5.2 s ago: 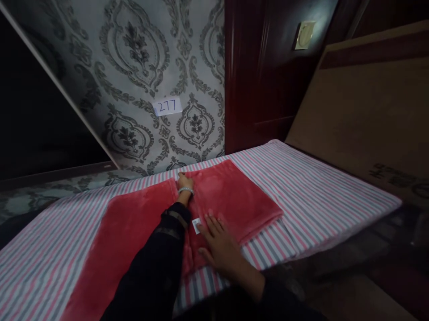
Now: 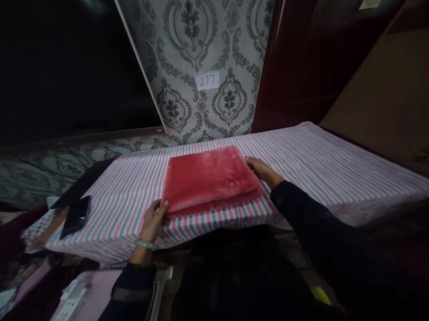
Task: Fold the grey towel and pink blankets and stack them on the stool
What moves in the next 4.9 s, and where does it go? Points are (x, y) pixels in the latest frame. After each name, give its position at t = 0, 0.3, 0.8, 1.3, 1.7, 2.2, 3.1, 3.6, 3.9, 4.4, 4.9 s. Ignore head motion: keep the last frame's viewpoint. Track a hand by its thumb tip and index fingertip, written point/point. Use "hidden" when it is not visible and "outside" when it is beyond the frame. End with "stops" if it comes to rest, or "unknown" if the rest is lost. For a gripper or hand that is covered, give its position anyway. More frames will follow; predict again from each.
left hand: (171, 199)/(167, 200) (168, 199)/(165, 201) (172, 197)/(169, 202) (180, 160)/(177, 153) (188, 161)/(183, 157) (188, 162)/(182, 159) (189, 167)/(182, 158) (198, 196)/(190, 182) (197, 197)/(190, 182) (202, 201)/(209, 193) (193, 205)/(186, 190)
right hand: (244, 158)/(242, 160) (258, 175)/(252, 176) (249, 184)/(255, 187) (228, 144)/(228, 139) (223, 151)/(222, 149) (224, 154)/(223, 153) (224, 158)/(226, 152) (227, 188)/(228, 174) (230, 187)/(228, 175) (227, 194)/(215, 189) (237, 195)/(236, 179)

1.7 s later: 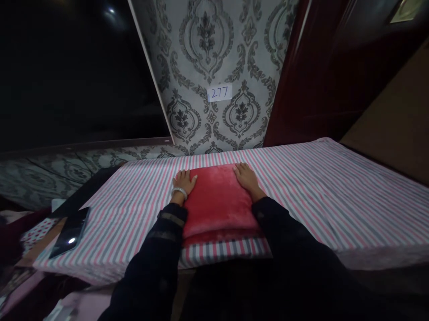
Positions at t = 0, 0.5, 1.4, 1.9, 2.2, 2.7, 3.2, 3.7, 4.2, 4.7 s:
left hand: (195, 175)/(191, 170) (195, 177)/(189, 172) (197, 183)/(189, 172) (205, 218)/(197, 200) (204, 219)/(196, 201) (209, 226)/(218, 216) (199, 230)/(192, 210) (197, 237)/(190, 213) (183, 238)/(187, 218) (232, 241)/(229, 218)
right hand: (234, 167)/(233, 164) (235, 169)/(234, 167) (236, 175)/(238, 168) (239, 211)/(239, 194) (242, 212)/(240, 196) (239, 220)/(225, 212) (251, 223)/(249, 202) (252, 231)/(253, 205) (266, 227)/(257, 209) (233, 237)/(227, 218)

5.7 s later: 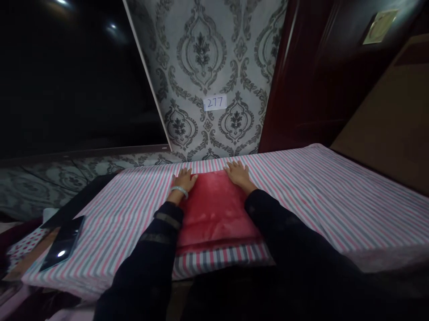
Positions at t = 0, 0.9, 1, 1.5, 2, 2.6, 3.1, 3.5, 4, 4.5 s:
pink plush blanket: (214, 210) (215, 208) (215, 207) (215, 206) (215, 207) (212, 208) (211, 208) (219, 166) (220, 216) (215, 216)
left hand: (195, 178)/(190, 172) (184, 189)/(175, 181) (180, 195)/(171, 186) (217, 237)/(216, 214) (215, 244)/(213, 221) (226, 249)/(226, 221) (257, 214)/(258, 200) (220, 106)/(215, 102) (166, 197)/(166, 192) (168, 198)/(164, 199)
right hand: (226, 170)/(227, 167) (236, 179)/(240, 171) (240, 183)/(243, 173) (229, 225)/(225, 207) (235, 240)/(229, 220) (263, 217)/(264, 206) (269, 210)/(265, 210) (261, 216)/(255, 220) (279, 211)/(266, 214) (251, 214)/(250, 202)

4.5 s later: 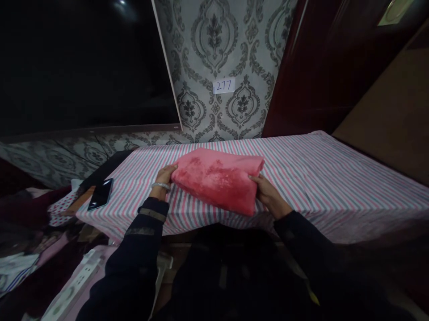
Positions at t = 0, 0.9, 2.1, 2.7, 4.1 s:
pink plush blanket: (218, 179) (212, 176) (209, 179) stops
left hand: (180, 164)/(176, 165) (187, 173)/(180, 163) (186, 159)/(185, 157) (221, 205)/(221, 186) (197, 195)/(195, 182)
right hand: (246, 177)/(247, 170) (242, 169)/(244, 162) (222, 159)/(222, 155) (198, 171)/(193, 163) (179, 166)/(176, 159)

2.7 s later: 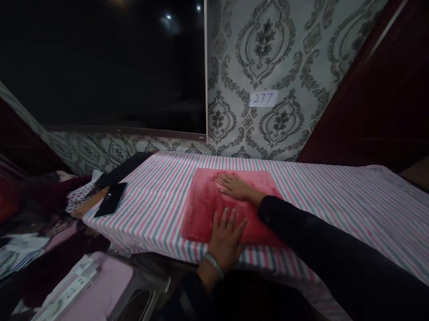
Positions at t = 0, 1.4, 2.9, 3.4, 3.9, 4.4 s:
left hand: (245, 245)/(247, 219) (216, 223)/(215, 206) (256, 178)/(252, 169) (219, 216)/(218, 198) (194, 200)/(187, 191) unknown
right hand: (219, 191)/(214, 180) (199, 181)/(196, 171) (247, 217)/(240, 201) (248, 219)/(242, 201) (291, 213)/(288, 203) (280, 207)/(273, 207)

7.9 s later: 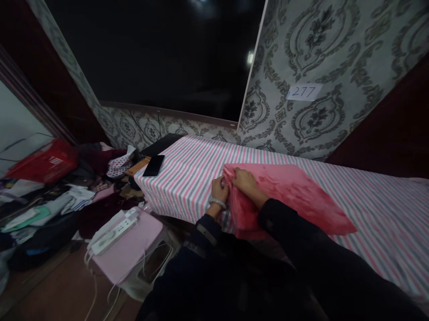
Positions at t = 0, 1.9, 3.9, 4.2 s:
left hand: (226, 184)/(225, 176) (226, 178)/(225, 174) (224, 162)/(221, 161) (234, 163)/(231, 154)
right hand: (233, 177)/(235, 173) (239, 174)/(237, 170) (226, 183)/(226, 172) (233, 185)/(227, 179)

